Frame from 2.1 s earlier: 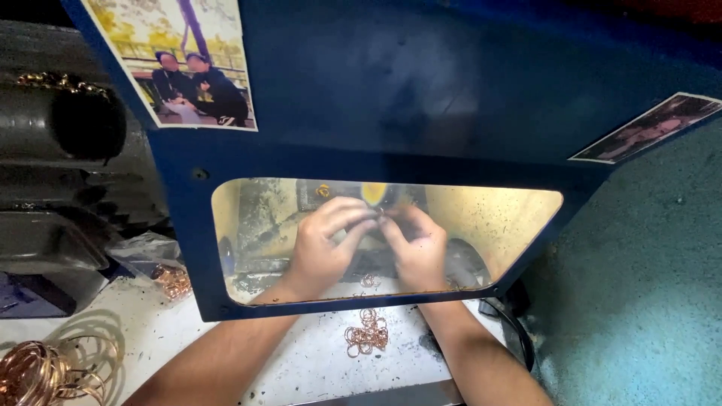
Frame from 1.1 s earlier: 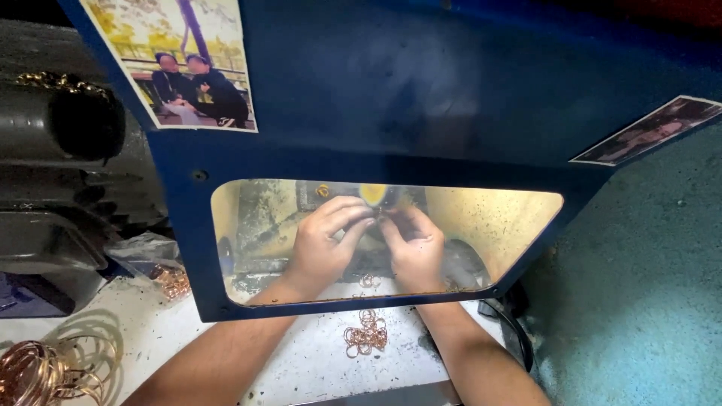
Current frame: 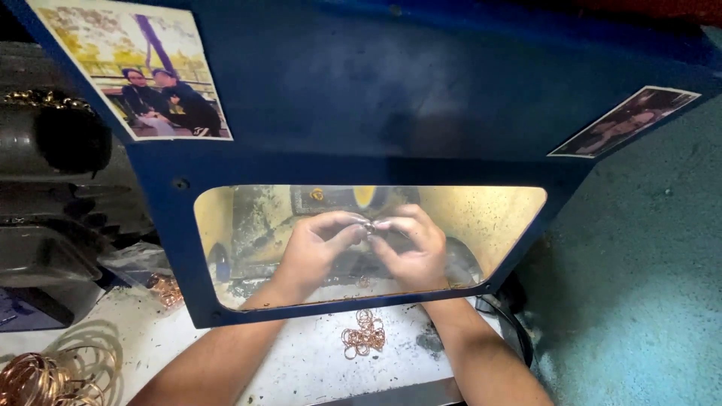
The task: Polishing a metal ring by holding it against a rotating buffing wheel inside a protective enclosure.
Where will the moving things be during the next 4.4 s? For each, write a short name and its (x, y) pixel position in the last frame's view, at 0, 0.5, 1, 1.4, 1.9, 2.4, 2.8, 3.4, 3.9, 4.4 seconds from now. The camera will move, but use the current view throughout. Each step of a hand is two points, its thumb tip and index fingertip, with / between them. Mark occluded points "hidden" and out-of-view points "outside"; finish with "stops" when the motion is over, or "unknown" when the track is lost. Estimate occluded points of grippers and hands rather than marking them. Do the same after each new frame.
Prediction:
left hand: (369, 230)/(372, 223) (369, 222)/(369, 216) (369, 222)/(369, 218) (369, 222)/(366, 218) (371, 229)/(368, 219) (367, 222)/(370, 216) stops
right hand: (369, 232)/(378, 227) (374, 216)/(373, 215) (377, 216)/(376, 215) (375, 217)/(374, 211) (373, 222)/(376, 216) (373, 221)/(377, 214) (372, 218)/(376, 214) (371, 214)/(376, 215) (375, 219)/(381, 217) (378, 217)/(382, 213)

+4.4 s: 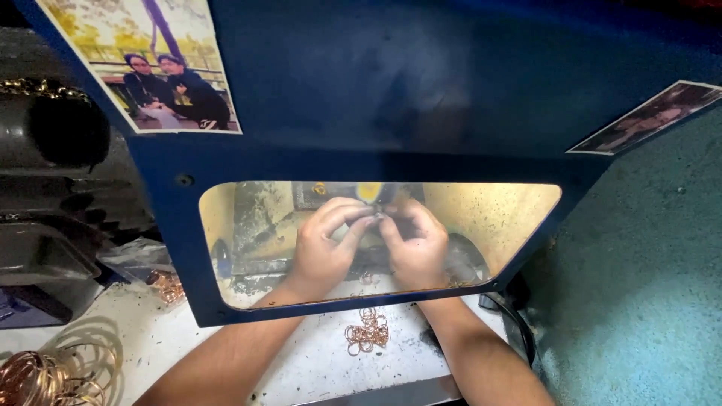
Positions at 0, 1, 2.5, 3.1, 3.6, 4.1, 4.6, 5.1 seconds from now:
small rose-gold metal ring: (379, 210) (377, 232) hidden hidden hidden hidden hidden hidden
small rose-gold metal ring: hidden hidden hidden (373, 255) (374, 232) (371, 219) (368, 204) (365, 201)
left hand: (372, 215)/(375, 212) (380, 244)/(372, 218) (356, 214)/(353, 217) (365, 232)/(364, 221) (373, 233)/(374, 229) (366, 222)/(368, 215) (364, 204)/(365, 197) (366, 204)/(366, 196)
right hand: (383, 213)/(387, 209) (378, 235)/(378, 229) (366, 308)/(364, 305) (371, 250)/(364, 243) (372, 232)/(371, 227) (371, 220)/(372, 208) (366, 207)/(366, 208) (365, 206)/(361, 211)

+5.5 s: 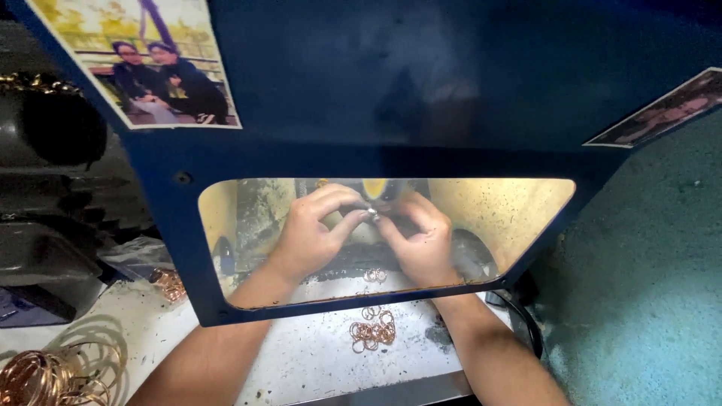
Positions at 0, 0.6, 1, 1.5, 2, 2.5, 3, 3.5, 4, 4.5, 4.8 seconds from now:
small rose-gold metal ring: (372, 212) (371, 197) (374, 199) (376, 205) (371, 207) (371, 199) (370, 197) (373, 202) (372, 213) (375, 211) (381, 204)
right hand: (371, 212)/(380, 213) (369, 204)/(367, 205) (371, 203)/(369, 211) (375, 212)/(381, 210) (376, 216)/(380, 209) (369, 203)/(364, 212) (372, 204)/(369, 212) (370, 207)/(367, 216) (375, 218)/(376, 210) (373, 215)/(377, 209) (378, 209)/(381, 204)

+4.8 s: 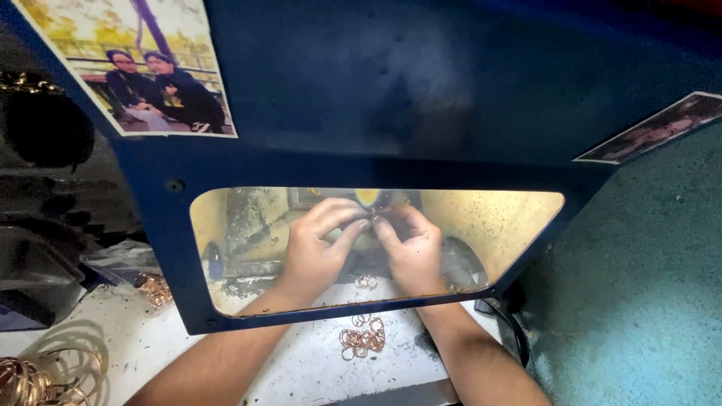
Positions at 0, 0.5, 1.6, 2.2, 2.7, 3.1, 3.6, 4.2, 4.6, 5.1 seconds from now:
small rose-gold metal ring: (373, 212) (375, 220) (377, 215) (376, 225) (370, 229) (375, 217) stops
left hand: (365, 219)/(370, 213) (369, 225)/(373, 214) (371, 222)/(376, 216) (375, 235)/(375, 223) (373, 228)/(376, 223) (369, 221)/(372, 216) stops
right hand: (370, 217)/(373, 212) (373, 222)/(380, 217) (376, 222)/(384, 215) (372, 230)/(380, 229) (370, 233)/(377, 226) (376, 217)/(376, 218) (370, 214)/(373, 213) (374, 216)/(378, 210) stops

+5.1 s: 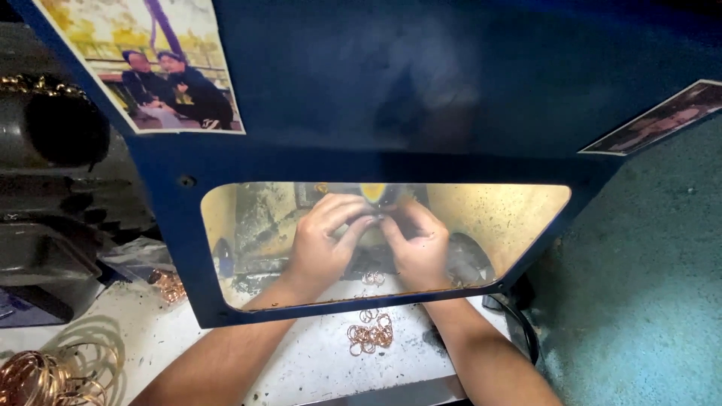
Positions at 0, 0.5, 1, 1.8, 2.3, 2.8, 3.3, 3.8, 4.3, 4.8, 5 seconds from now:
small rose-gold metal ring: (379, 209) (379, 212) (379, 208) (380, 209) (380, 209) (383, 212) (372, 278) hidden hidden hidden hidden
small rose-gold metal ring: hidden hidden hidden hidden hidden hidden hidden (365, 314) (369, 281) (372, 231) (371, 225)
left hand: (372, 213)/(377, 210) (373, 218)/(379, 214) (372, 214)/(375, 211) (378, 217)/(380, 215) (376, 216)/(376, 214) (379, 219)/(380, 217) (354, 215)/(354, 217) (354, 210)/(355, 213) (362, 220)/(360, 223) (372, 237)/(369, 229) (371, 228)/(368, 223)
right hand: (380, 212)/(381, 207) (380, 215)/(385, 212) (382, 212)/(386, 209) (384, 212)/(386, 210) (384, 211)/(386, 208) (385, 216)/(387, 212) (385, 281)/(378, 271) (365, 311)/(361, 309) (370, 279)/(369, 278) (371, 229)/(372, 246) (371, 223)/(372, 234)

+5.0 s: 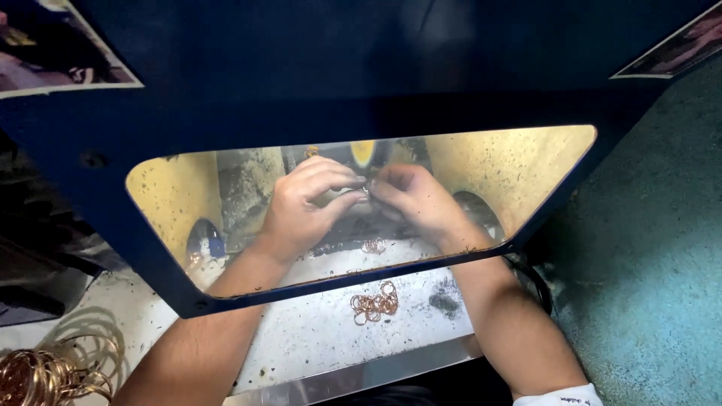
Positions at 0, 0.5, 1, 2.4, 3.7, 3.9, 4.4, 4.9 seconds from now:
small rose-gold metal ring: (367, 189) (354, 173) (341, 166) (369, 172) (368, 175) (366, 168) (361, 165) (366, 178)
left hand: (366, 193)/(362, 187) (355, 175)/(348, 170) (341, 167)/(335, 165) (362, 175)/(364, 172) (364, 176)/(365, 170) (359, 171)/(362, 162) (356, 169)/(358, 159) (363, 188)/(360, 173)
right hand: (368, 186)/(370, 199) (367, 196)/(361, 174) (371, 207)/(357, 173) (371, 177)/(371, 169) (372, 178)/(374, 169) (364, 169)/(363, 166) (357, 169)/(358, 178) (362, 188)/(370, 188)

